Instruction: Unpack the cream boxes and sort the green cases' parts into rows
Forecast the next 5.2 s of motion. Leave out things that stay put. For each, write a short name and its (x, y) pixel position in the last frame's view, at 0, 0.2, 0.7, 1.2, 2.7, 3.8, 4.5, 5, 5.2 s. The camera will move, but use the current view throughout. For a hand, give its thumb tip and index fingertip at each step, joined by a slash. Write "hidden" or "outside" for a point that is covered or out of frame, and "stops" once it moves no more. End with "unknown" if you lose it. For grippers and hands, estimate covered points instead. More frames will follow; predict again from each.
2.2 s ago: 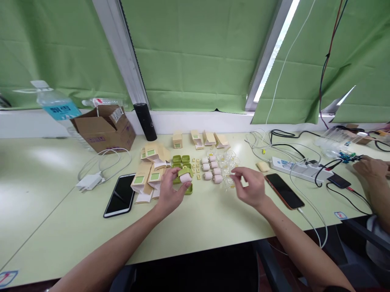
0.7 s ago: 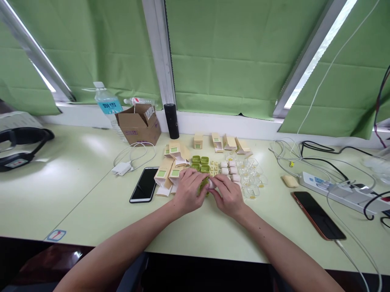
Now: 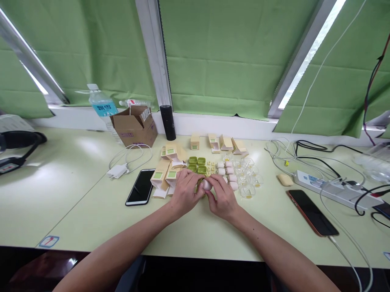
green square case lid: (200, 183) (202, 183) (205, 182) (192, 170) (198, 176) (213, 180) (210, 182) stops
pale pink rounded insert: (207, 185) (209, 184) (212, 182) (234, 164) (234, 197) hidden hidden hidden hidden
left hand: (201, 182)/(205, 179) (206, 187)/(206, 177) (207, 188)/(208, 177) (197, 175)/(194, 164) (201, 181)/(198, 170) (206, 185)/(206, 179) (202, 182)/(205, 183) (204, 184)/(203, 186) (204, 184)/(204, 187)
right hand: (208, 190)/(204, 178) (211, 188)/(208, 178) (212, 186)/(210, 177) (233, 167)/(235, 160) (237, 196)/(235, 182) (212, 189)/(211, 173) (211, 187)/(209, 177) (207, 190)/(207, 177) (206, 190)/(207, 177)

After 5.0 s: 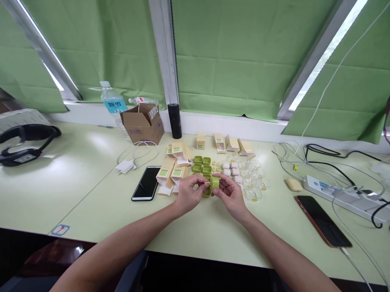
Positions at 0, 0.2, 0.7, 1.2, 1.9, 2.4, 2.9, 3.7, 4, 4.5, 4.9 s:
green square case lid: (214, 182) (214, 183) (216, 180) (214, 182) (209, 187) (200, 169) (200, 169) (201, 170) stops
small cream ring handle: (208, 183) (208, 183) hidden hidden (217, 182) (223, 177) (215, 182) (216, 181) (216, 180) (215, 179) (218, 181)
left hand: (209, 184)/(208, 186) (209, 184)/(209, 187) (210, 186)/(210, 173) (212, 190)/(215, 175) (213, 193)/(216, 181) (201, 175)/(199, 163) (202, 175)/(201, 164) (201, 176)/(200, 165) stops
right hand: (212, 190)/(213, 177) (211, 190)/(212, 177) (215, 187)/(218, 175) (216, 190)/(213, 181) (218, 185)/(214, 188) (225, 177)/(222, 180) (219, 181)/(218, 187) (222, 181)/(218, 185) (220, 181)/(218, 185) (216, 180)/(216, 183) (238, 170)/(237, 173)

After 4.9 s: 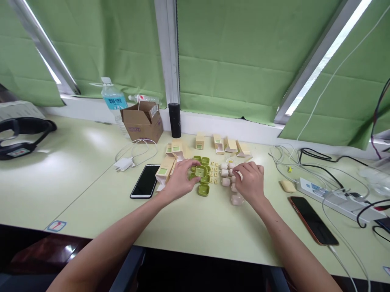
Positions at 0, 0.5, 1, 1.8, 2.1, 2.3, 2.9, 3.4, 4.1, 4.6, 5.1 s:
green square case lid: (200, 172) (192, 185) (191, 188) (192, 189) (192, 189) (192, 189) (192, 189) (192, 189) hidden hidden hidden
cream box with green label: (200, 143) (200, 143) (200, 143) (200, 143) (200, 143) (200, 143) (202, 142) (210, 143) (216, 173) (216, 180) (214, 181)
left hand: (200, 177)/(200, 167) (190, 189)/(193, 179) (188, 192)/(191, 183) (188, 184)/(191, 177) (191, 165)/(195, 155) (198, 148)/(202, 139) (210, 146)/(206, 142) (211, 149)/(214, 146) (212, 179)/(210, 164) (211, 181)/(213, 170) (209, 187)/(213, 172)
right hand: (236, 171)/(235, 174) (235, 176)/(234, 179) (235, 176)/(234, 180) (235, 176)/(233, 179) (235, 176)/(233, 179) (234, 177)/(232, 180) (233, 179)/(229, 177) (232, 178)/(231, 167) (218, 182)/(223, 164) (218, 188)/(221, 170) (219, 189)/(221, 174)

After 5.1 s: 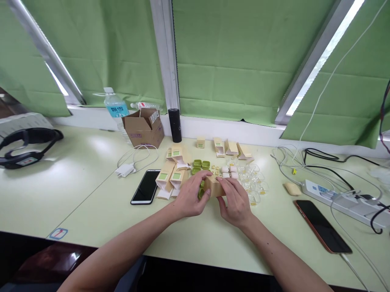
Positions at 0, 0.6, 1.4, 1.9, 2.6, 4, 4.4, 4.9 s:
right hand: (219, 193)/(220, 178) (221, 194)/(213, 184) (215, 197)/(218, 182) (216, 198)/(225, 182) (220, 190)/(220, 175) (226, 187)/(229, 173) (236, 185)/(227, 177) (234, 187)/(220, 180)

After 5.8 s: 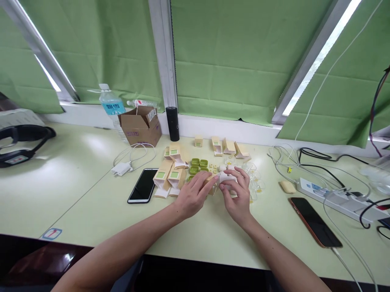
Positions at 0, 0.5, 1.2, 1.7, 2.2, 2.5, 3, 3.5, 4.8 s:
cream box with green label: (213, 181) (212, 180) (209, 176) (202, 171) (197, 168) (198, 169) (200, 170) (216, 172) (219, 170)
clear case with green lid: hidden hidden (226, 177) (229, 176) (218, 199) (219, 202) (217, 205) stops
left hand: (205, 187)/(217, 176) (206, 187)/(218, 178) (197, 183)/(210, 168) (196, 178)/(203, 162) (199, 172)/(190, 154) (201, 172)/(192, 156) (195, 167)/(195, 158) (203, 173)/(207, 168) (212, 190)/(211, 171)
right hand: (223, 185)/(219, 187) (217, 189)/(214, 186) (234, 174)/(236, 180) (237, 172)/(239, 177) (222, 193)/(223, 195) (223, 197)/(224, 201) (222, 199)/(219, 193) (220, 178)/(214, 171) (221, 175)/(219, 169)

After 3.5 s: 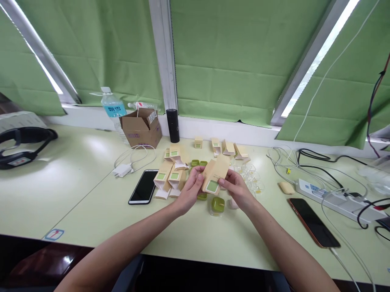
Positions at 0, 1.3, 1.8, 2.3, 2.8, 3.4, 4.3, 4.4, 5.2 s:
cream box with green label: (215, 174) (218, 171) (218, 172) (214, 175) (221, 176) (217, 163) (207, 145) (207, 145) (210, 147)
left hand: (203, 174)/(207, 169) (212, 191)/(211, 172) (211, 183)/(211, 173) (215, 190)/(210, 169) (219, 189)/(215, 180) (211, 169)/(207, 178) (209, 147)/(205, 149) (208, 148)/(205, 149) (216, 222)/(217, 199)
right hand: (219, 179)/(214, 172) (221, 176)/(219, 170) (222, 174)/(221, 171) (218, 178)/(217, 172) (222, 174)/(227, 170) (233, 168)/(231, 167) (231, 171)/(230, 172) (232, 171)/(231, 172) (225, 190)/(224, 191)

